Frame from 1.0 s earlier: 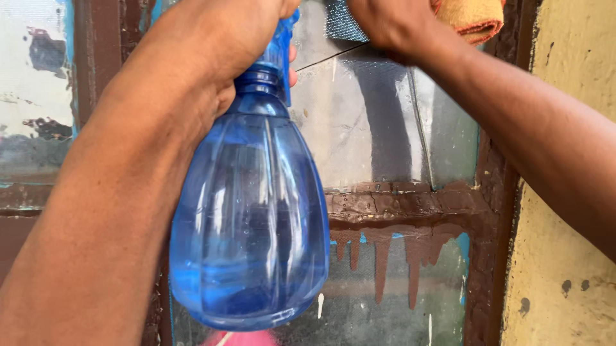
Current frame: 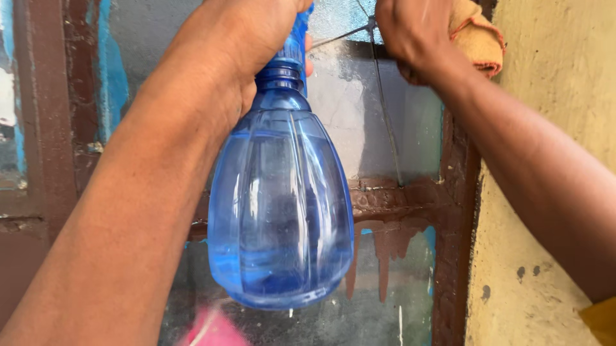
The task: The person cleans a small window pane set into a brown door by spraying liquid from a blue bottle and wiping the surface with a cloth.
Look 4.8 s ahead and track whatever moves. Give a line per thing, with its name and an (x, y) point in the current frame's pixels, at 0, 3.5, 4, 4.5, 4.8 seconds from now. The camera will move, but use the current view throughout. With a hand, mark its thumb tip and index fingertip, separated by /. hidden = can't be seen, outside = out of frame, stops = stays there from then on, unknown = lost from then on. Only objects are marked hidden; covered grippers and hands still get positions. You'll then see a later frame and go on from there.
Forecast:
blue spray bottle: (280, 178) (60, 306) outside outside outside
orange cloth: hidden (309, 70) (300, 76) (291, 83) (284, 87)
left hand: outside/(309, 20) (86, 76)/(52, 120) (40, 115)/outside (1, 107)/outside (19, 144)/outside

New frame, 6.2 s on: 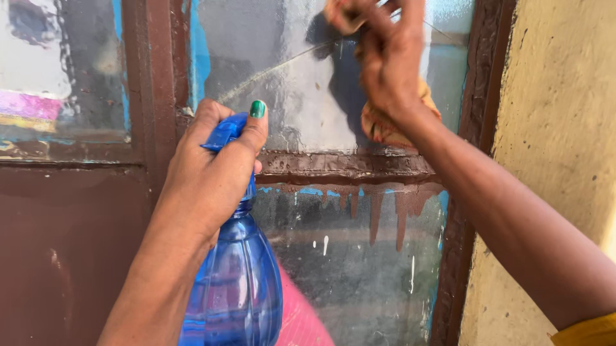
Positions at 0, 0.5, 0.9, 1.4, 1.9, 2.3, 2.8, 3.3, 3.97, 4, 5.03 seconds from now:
blue spray bottle: (238, 245) (270, 235) (278, 233) (314, 242) (295, 269) (301, 273) (324, 281) (267, 296) (178, 338) (179, 338) outside
orange cloth: (390, 86) (407, 93) (408, 104) (437, 113) (428, 128) (403, 128) (423, 133) (371, 132) (309, 129) (307, 132) (355, 182)
left hand: (263, 114)/(247, 136) (296, 116)/(282, 138) (306, 119)/(291, 137) (345, 123)/(326, 144) (327, 149)/(307, 169) (335, 147)/(306, 165) (353, 156)/(323, 173) (290, 157)/(266, 184) (197, 197)/(176, 219) (192, 194)/(172, 218) (185, 249)/(164, 266)
right hand: (366, 54)/(338, 19) (369, 69)/(346, 58) (382, 81)/(358, 64) (420, 92)/(405, 66) (404, 105)/(384, 92) (355, 116)/(335, 96) (404, 106)/(379, 86) (322, 121)/(302, 99) (244, 119)/(213, 110) (240, 125)/(210, 114) (315, 177)/(287, 166)

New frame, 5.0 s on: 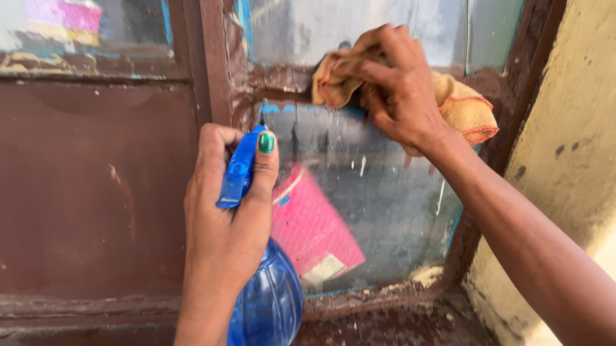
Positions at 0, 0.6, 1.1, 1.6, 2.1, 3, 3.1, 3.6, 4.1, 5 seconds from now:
blue spray bottle: (262, 259) (314, 286) (331, 273) (331, 286) (320, 274) (304, 277) (305, 275) (330, 283) (366, 279) (401, 279)
orange cloth: (409, 94) (381, 166) (363, 165) (349, 175) (333, 164) (339, 195) (351, 178) (372, 178) (395, 177) (424, 199)
left hand: (269, 140)/(247, 158) (315, 198)/(300, 210) (316, 195)/(301, 209) (317, 203)/(301, 218) (300, 197)/(279, 211) (301, 203)/(285, 217) (299, 201)/(281, 215) (331, 213)/(315, 224) (370, 214)/(353, 222) (405, 211)/(386, 221)
right hand: (367, 92)/(341, 78) (350, 154)/(339, 128) (314, 168)/(298, 142) (295, 183)/(276, 160) (276, 169)/(257, 147) (283, 198)/(269, 175) (294, 191)/(273, 177) (322, 189)/(300, 178) (347, 192)/(330, 184) (374, 193)/(362, 182)

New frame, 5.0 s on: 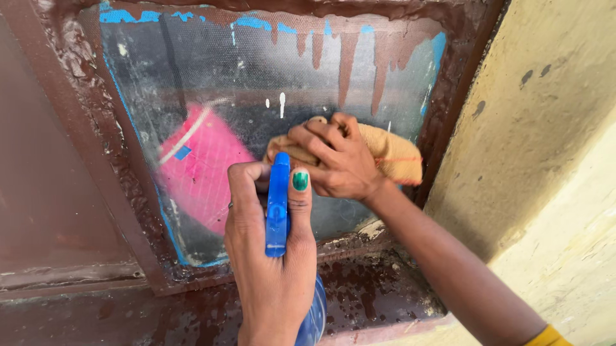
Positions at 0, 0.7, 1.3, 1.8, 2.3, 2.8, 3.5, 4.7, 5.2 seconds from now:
blue spray bottle: (289, 261) (319, 257) (334, 250) (351, 243) (362, 246) (328, 266) (320, 297) (427, 293) (393, 289)
orange cloth: (356, 152) (384, 101) (411, 93) (412, 97) (421, 92) (405, 139) (423, 81) (405, 143) (414, 116)
left hand: (300, 171)/(279, 184) (336, 172)/(310, 182) (364, 171)/(336, 183) (385, 167)/(357, 179) (392, 175)/(363, 184) (358, 186)/(334, 199) (346, 219)/(325, 230) (452, 214)/(419, 221) (412, 209)/(386, 218)
right hand: (298, 146)/(277, 131) (343, 113)/(324, 87) (375, 96)/(366, 69) (381, 99)/(372, 74) (389, 93)/(379, 66) (385, 128)/(378, 107) (410, 75)/(417, 34) (384, 127)/(387, 107) (387, 111)/(398, 84)

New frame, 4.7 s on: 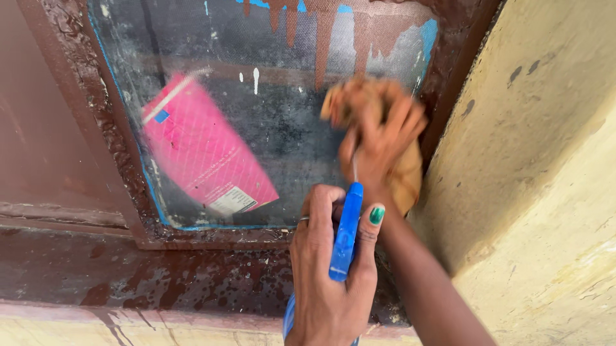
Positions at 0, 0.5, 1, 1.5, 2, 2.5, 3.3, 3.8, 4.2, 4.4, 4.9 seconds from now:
blue spray bottle: (334, 279) (297, 267) (274, 266) (279, 272) (308, 272) (324, 282) (247, 263) (230, 266) (211, 269) (198, 262) (166, 254)
orange cloth: (380, 135) (387, 105) (383, 70) (397, 75) (405, 89) (394, 113) (322, 166) (305, 145) (320, 80) (291, 121) (263, 141)
left hand: (376, 204)/(349, 208) (332, 191)/(311, 199) (307, 190)/(287, 201) (318, 193)/(295, 205) (350, 197)/(322, 199) (369, 202)/(335, 205) (282, 181)/(259, 193) (263, 182)/(243, 197) (242, 183)/(223, 199) (229, 179)/(208, 195) (191, 174)/(173, 182)
right hand: (361, 115)/(363, 93) (361, 97)/(371, 69) (356, 69)/(347, 35) (371, 73)/(360, 32) (382, 92)/(373, 55) (373, 112)/(356, 77) (278, 139)/(274, 127) (251, 132)/(248, 99) (275, 54)/(247, 12) (239, 95)/(207, 80) (200, 120)/(174, 91)

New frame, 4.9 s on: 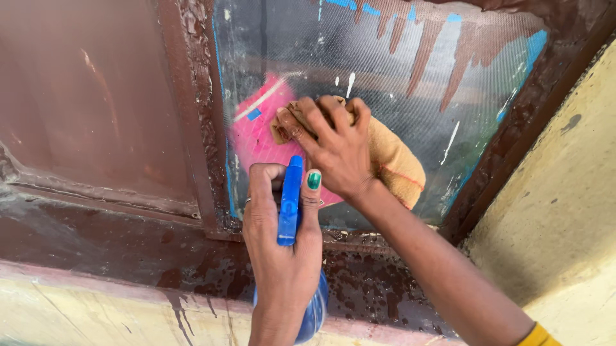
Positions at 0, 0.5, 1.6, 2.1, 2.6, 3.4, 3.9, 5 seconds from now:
blue spray bottle: (288, 250) (255, 247) (204, 249) (214, 243) (251, 247) (314, 252) (348, 245) (414, 255)
orange cloth: (361, 146) (329, 151) (293, 144) (298, 141) (332, 130) (414, 100) (428, 142) (471, 137)
left hand: (313, 175)/(294, 181) (274, 171)/(256, 181) (222, 167)/(210, 176) (235, 166)/(221, 175) (276, 174)/(258, 183) (346, 182)/(326, 195) (382, 179)/(361, 188) (460, 191)/(430, 194)
right hand: (299, 122)/(284, 94) (273, 130)/(257, 110) (229, 134)/(211, 109) (243, 131)/(215, 108) (285, 118)/(262, 100) (368, 106)/(333, 96) (378, 138)/(365, 128) (423, 136)/(418, 126)

